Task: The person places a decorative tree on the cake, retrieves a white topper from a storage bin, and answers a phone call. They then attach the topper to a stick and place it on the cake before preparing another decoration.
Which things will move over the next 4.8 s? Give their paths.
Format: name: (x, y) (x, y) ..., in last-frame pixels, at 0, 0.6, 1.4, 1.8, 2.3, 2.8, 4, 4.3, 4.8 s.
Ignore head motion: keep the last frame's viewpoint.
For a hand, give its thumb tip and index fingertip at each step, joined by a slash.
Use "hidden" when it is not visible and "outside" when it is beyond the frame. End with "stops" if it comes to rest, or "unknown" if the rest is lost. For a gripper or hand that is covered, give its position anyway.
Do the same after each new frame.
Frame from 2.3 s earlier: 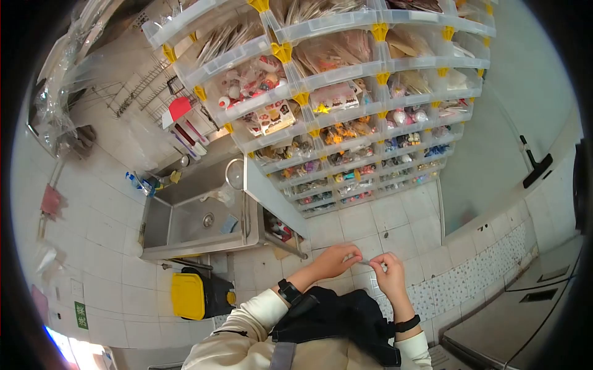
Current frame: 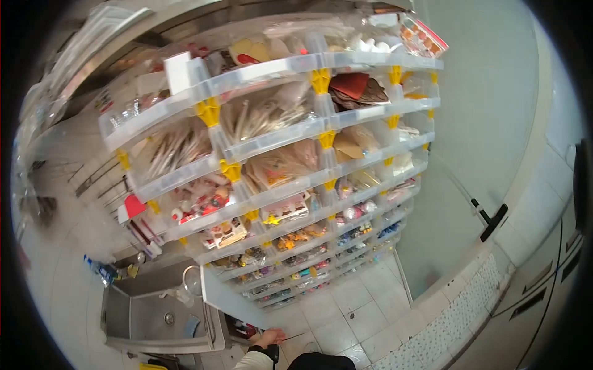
clear bag of white cloud toppers: hidden hidden hidden hidden (234, 249) (234, 249) (258, 325) (263, 326) (271, 311)

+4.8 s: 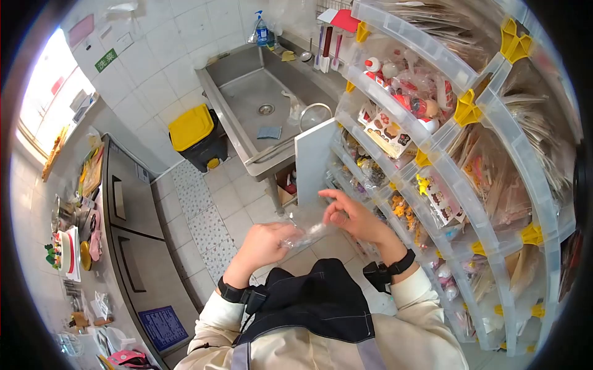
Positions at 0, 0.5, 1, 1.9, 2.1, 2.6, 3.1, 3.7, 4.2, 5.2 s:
clear bag of white cloud toppers: (306, 228) (311, 221) (325, 247) (343, 155) hidden hidden hidden hidden hidden hidden
white fluffy cloud topper on a stick: hidden hidden hidden (393, 271) (405, 279) (333, 226) (131, 287) (88, 270) (68, 241) (40, 238)
left hand: (287, 241)/(299, 235) (300, 224)/(304, 217) (317, 238)/(325, 233) (343, 158)/(349, 159) (367, 152)/(368, 157) (308, 208)/(322, 210) (132, 289)/(123, 275) (95, 273)/(81, 265) (83, 263)/(79, 262) (91, 272)/(92, 271)
right hand: (328, 220)/(324, 202) (336, 217)/(329, 213) (332, 241)/(335, 238) (393, 279)/(393, 275) (400, 285)/(400, 282) (336, 242)/(332, 234) (150, 266)/(138, 266) (90, 265)/(83, 264) (70, 237)/(66, 238) (42, 236)/(40, 236)

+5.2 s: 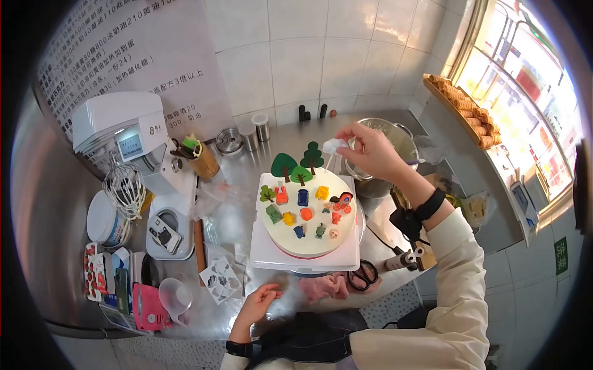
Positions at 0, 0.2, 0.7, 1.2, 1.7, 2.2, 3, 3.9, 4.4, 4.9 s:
white fluffy cloud topper on a stick: (334, 146) (333, 148) (329, 159) (353, 148) (344, 171) (340, 181) (335, 187) stops
right hand: (342, 153)/(341, 137) (342, 153)/(341, 140) (336, 163)/(333, 151) (362, 156)/(360, 141) (352, 175)/(350, 162) (350, 183)/(345, 173) (347, 183)/(342, 178) (359, 179)/(351, 168) (392, 300)/(387, 293) (356, 360)/(356, 358)

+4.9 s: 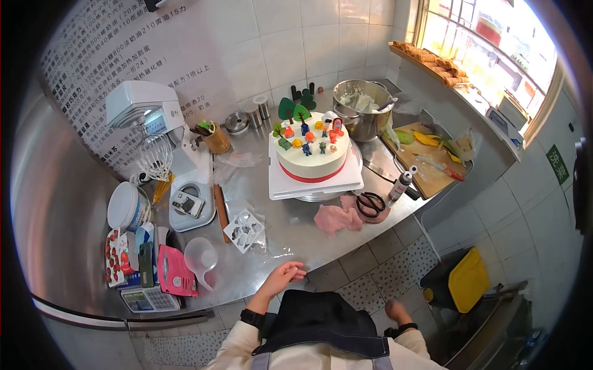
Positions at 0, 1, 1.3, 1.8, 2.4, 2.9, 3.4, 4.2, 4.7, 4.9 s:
left hand: (295, 268)/(302, 266) (301, 336)/(304, 333) (344, 366)/(347, 363) outside unknown
right hand: (386, 307)/(387, 305) outside outside unknown

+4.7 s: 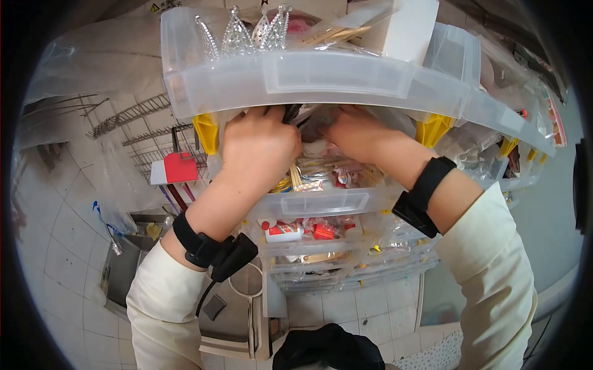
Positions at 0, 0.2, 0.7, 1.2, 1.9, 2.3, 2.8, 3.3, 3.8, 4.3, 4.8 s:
birthday card topper with white back: hidden hidden (378, 178) (364, 210) outside outside hidden hidden hidden hidden hidden
clear plastic topper wrapper: hidden hidden (381, 183) (372, 217) outside hidden hidden hidden hidden hidden hidden
thin white topper stick: hidden hidden hidden (353, 209) outside hidden hidden hidden hidden hidden hidden
left hand: (291, 137)/(282, 138) (292, 137)/(282, 137) (297, 141)/(288, 138) (318, 214)/(318, 198) outside unknown
right hand: (340, 146)/(327, 131) (343, 149)/(334, 140) (405, 198)/(407, 202) (391, 229)/(391, 221) outside outside unknown

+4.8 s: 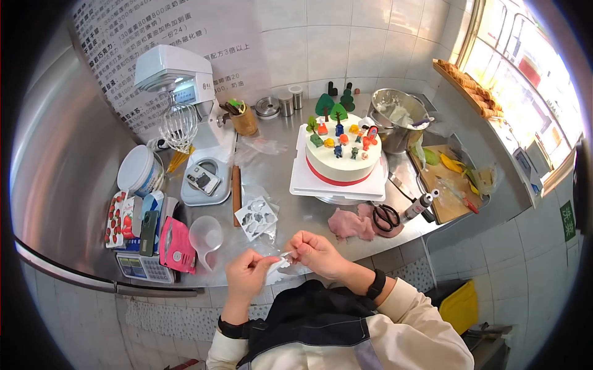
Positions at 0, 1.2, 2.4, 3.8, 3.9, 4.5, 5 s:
birthday card topper with white back: (281, 265) (283, 260) (308, 245) (310, 261) (303, 265) (302, 286) (302, 286)
clear plastic topper wrapper: (288, 265) (282, 271) (298, 239) stops
thin white topper stick: hidden hidden (314, 238) (318, 248) (327, 242) (302, 260) (294, 260)
left hand: (279, 259)/(266, 266) (275, 267)/(275, 259) (257, 259)/(268, 257) (297, 253)/(296, 257) (288, 250)/(286, 257) (292, 264)/(285, 264) (292, 255)/(289, 256)
right hand: (300, 244)/(297, 251) (311, 253)/(308, 252) (327, 229)/(329, 234) (326, 240)/(326, 247) (339, 230)/(336, 234) (301, 270)/(304, 263) (302, 256)/(305, 253)

